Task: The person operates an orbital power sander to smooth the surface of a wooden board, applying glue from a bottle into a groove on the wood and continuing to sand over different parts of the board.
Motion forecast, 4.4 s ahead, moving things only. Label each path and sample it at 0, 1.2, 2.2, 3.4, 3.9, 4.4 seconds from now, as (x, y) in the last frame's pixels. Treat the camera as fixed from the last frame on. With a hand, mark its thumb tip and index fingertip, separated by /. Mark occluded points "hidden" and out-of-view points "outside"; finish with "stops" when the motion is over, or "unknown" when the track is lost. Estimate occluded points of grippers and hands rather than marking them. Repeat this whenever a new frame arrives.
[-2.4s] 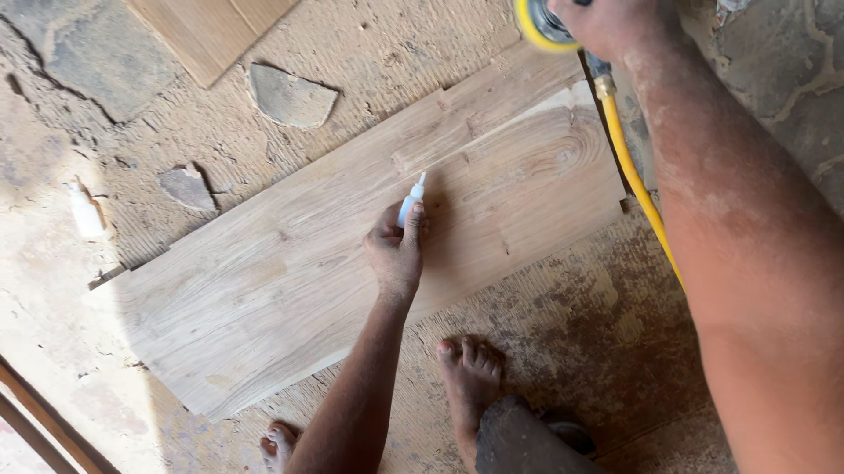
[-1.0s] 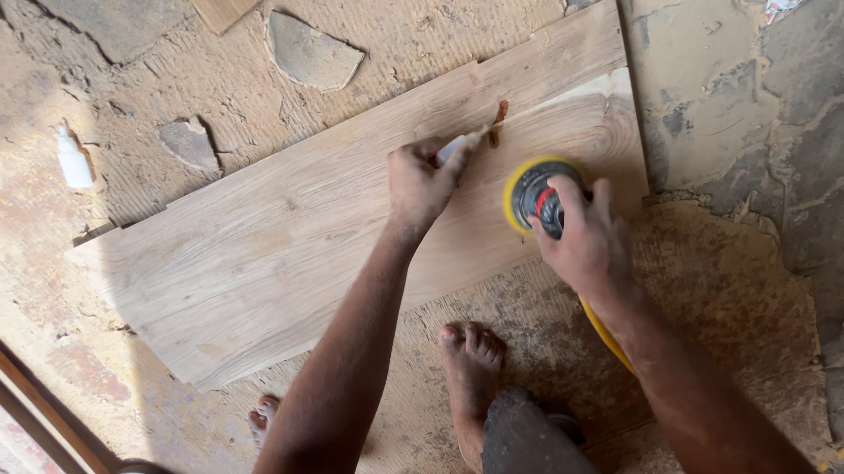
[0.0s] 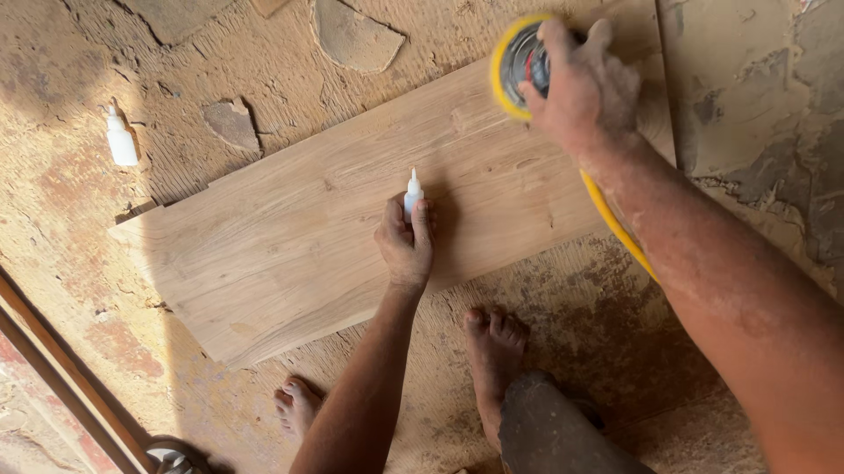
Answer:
yellow and black orbital sander: (534, 67) (595, 129) (509, 127) (651, 229) (569, 252) (580, 258)
small white glue bottle: (414, 198) (471, 204) (440, 242) (543, 248) (554, 281) (565, 291)
left hand: (421, 198)/(420, 200) (479, 204)/(467, 219) (445, 241)/(443, 239) (551, 253)/(530, 264) (570, 284)/(555, 258) (588, 296)/(568, 274)
right hand: (530, 89)/(558, 20) (578, 152)/(619, 102) (499, 166)/(512, 114) (644, 256)/(682, 213) (572, 286)/(595, 238) (581, 299)/(600, 250)

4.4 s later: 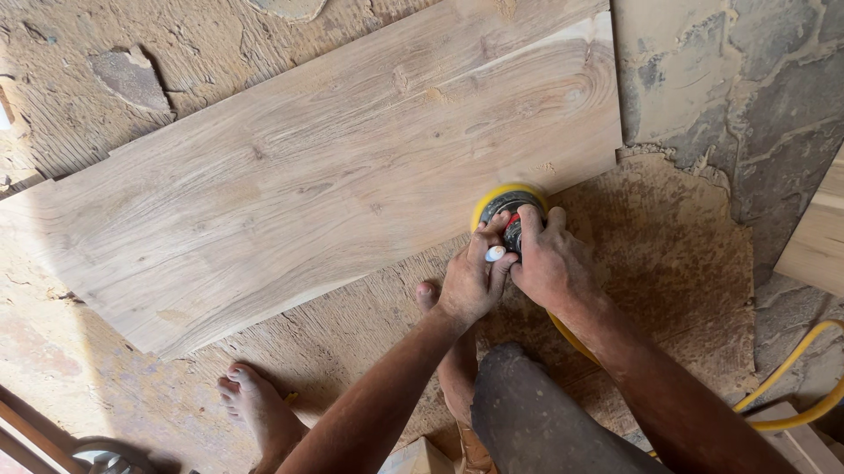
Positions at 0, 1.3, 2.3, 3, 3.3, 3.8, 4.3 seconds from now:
yellow and black orbital sander: (510, 220) (380, 143) (428, 176) (422, 176) (419, 176) (413, 179) (394, 176)
small white glue bottle: (496, 253) (196, 330) (260, 261) (202, 294) (188, 304) (236, 265) (215, 272)
left hand: (518, 257)/(498, 236) (206, 338)/(217, 325) (262, 259)/(278, 279) (205, 290)/(230, 319) (191, 299)/(219, 325) (239, 263)/(259, 289) (218, 272)/(243, 295)
right hand: (512, 261)/(529, 211) (386, 177)/(397, 108) (438, 206)/(438, 146) (433, 207)/(433, 143) (432, 207)/(431, 142) (427, 211)/(424, 148) (407, 209)/(398, 144)

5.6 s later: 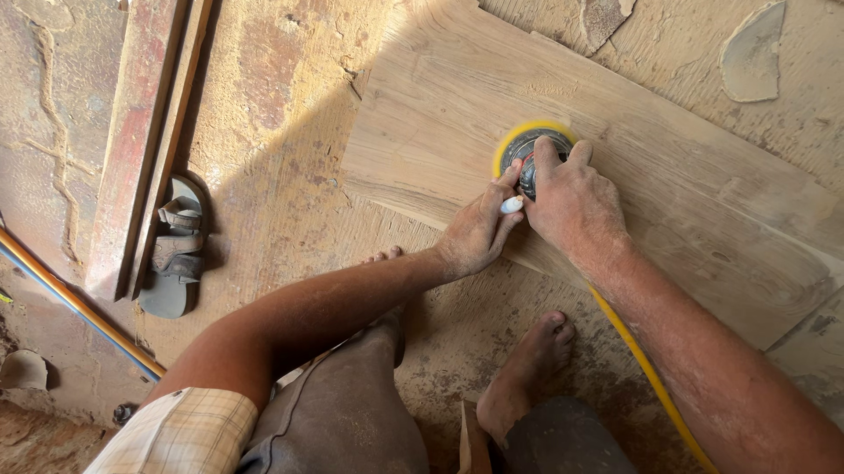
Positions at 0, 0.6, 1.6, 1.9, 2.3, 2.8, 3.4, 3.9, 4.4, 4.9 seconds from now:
yellow and black orbital sander: (535, 158) (565, 166) (572, 190) (452, 149) (373, 149) (637, 253) (466, 121) (470, 111) (391, 85) (386, 71)
small white glue bottle: (512, 204) (536, 210) (549, 217) (436, 194) (326, 205) (445, 171) (386, 149) (392, 149) (336, 142) (341, 141)
left hand: (521, 216)/(516, 170) (542, 223)/(538, 201) (551, 235)/(556, 188) (448, 208)/(436, 163) (346, 209)/(333, 185) (449, 175)/(432, 188) (395, 153)/(392, 162) (395, 150)/(393, 170) (342, 146)/(347, 146) (343, 147)/(351, 150)
right hand: (522, 202)/(552, 142) (548, 210)/(580, 155) (566, 227)/(595, 171) (444, 195)/(471, 133) (364, 182)/(384, 130) (608, 264)/(685, 241) (458, 163)/(483, 97) (460, 151)/(487, 81) (390, 124)/(395, 50) (388, 112)/(383, 38)

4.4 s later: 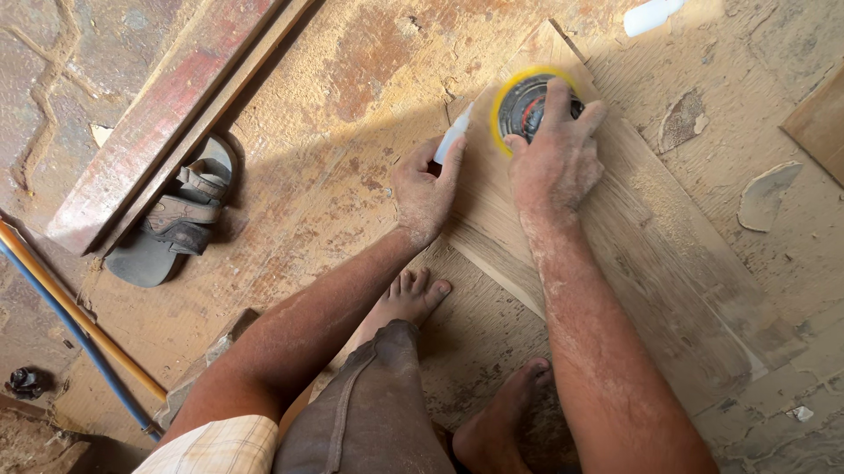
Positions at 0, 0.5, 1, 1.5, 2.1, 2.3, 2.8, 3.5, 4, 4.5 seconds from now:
yellow and black orbital sander: (537, 111) (540, 97) (611, 113) (553, 92) (544, 94) (538, 96) (495, 113) (514, 185) (573, 281) (609, 296)
small white glue bottle: (452, 137) (455, 138) (489, 147) (456, 137) (457, 160) (427, 147) (319, 133) (331, 132) (363, 129) (371, 134)
left hand: (463, 145)/(456, 144) (461, 146)/(454, 148) (494, 150)/(481, 155) (464, 144)/(458, 153) (464, 163)/(452, 173) (436, 151)/(431, 171) (323, 134)/(338, 152) (334, 138)/(348, 148) (366, 134)/(375, 149) (375, 139)/(378, 151)
right hand: (512, 143)/(563, 84) (514, 131)/(562, 70) (574, 142)/(651, 90) (527, 126)/(584, 65) (513, 129)/(568, 71) (507, 128)/(564, 70) (473, 142)/(515, 81) (496, 196)/(521, 181) (559, 289)/(578, 272) (594, 305)/(624, 293)

